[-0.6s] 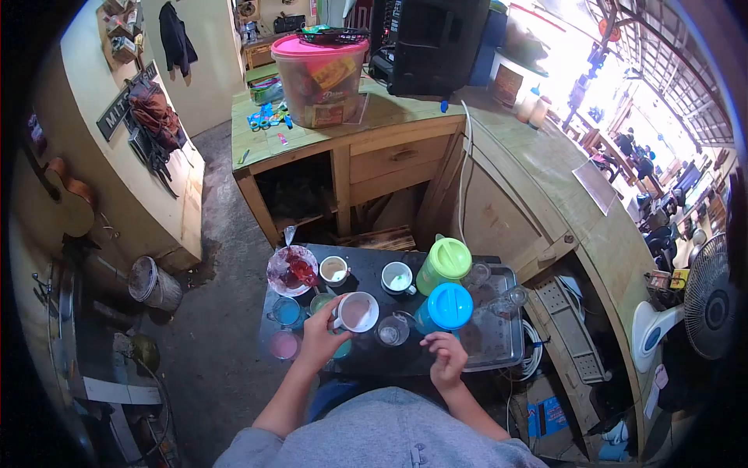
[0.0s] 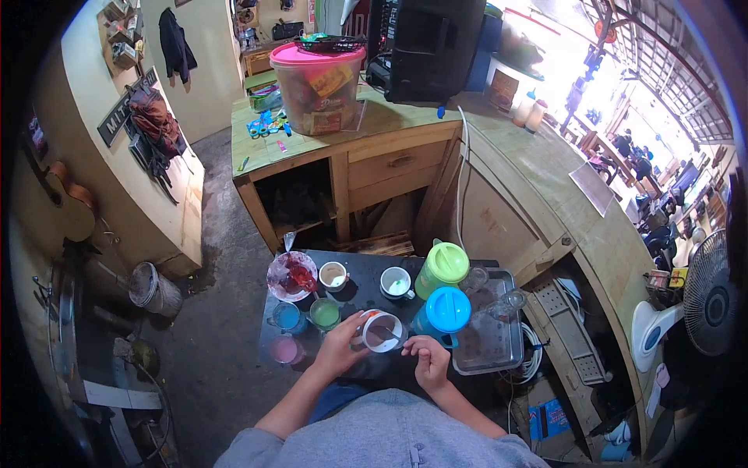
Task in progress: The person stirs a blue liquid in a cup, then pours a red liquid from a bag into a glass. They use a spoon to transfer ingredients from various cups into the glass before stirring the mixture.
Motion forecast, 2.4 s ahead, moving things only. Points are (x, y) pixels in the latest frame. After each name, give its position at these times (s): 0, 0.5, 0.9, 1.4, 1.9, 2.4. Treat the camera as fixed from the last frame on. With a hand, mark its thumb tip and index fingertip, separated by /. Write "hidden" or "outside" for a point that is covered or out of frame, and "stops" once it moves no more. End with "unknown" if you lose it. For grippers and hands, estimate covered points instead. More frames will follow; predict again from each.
white mug with white powder: (382, 332) (375, 328) (361, 313) (362, 299) (368, 271) (368, 272)
metal spoon: (394, 338) (409, 331) (414, 333) (407, 338) (429, 337) (431, 334)
left hand: (370, 348)/(367, 316) (370, 350)/(369, 319) (362, 339)/(352, 321) (362, 320)/(353, 310) (372, 283)/(363, 278) (373, 292)/(364, 280)
right hand: (421, 350)/(414, 352) (452, 333)/(434, 340) (436, 346)/(430, 347) (409, 359)/(413, 355) (456, 349)/(444, 353) (466, 345)/(450, 352)

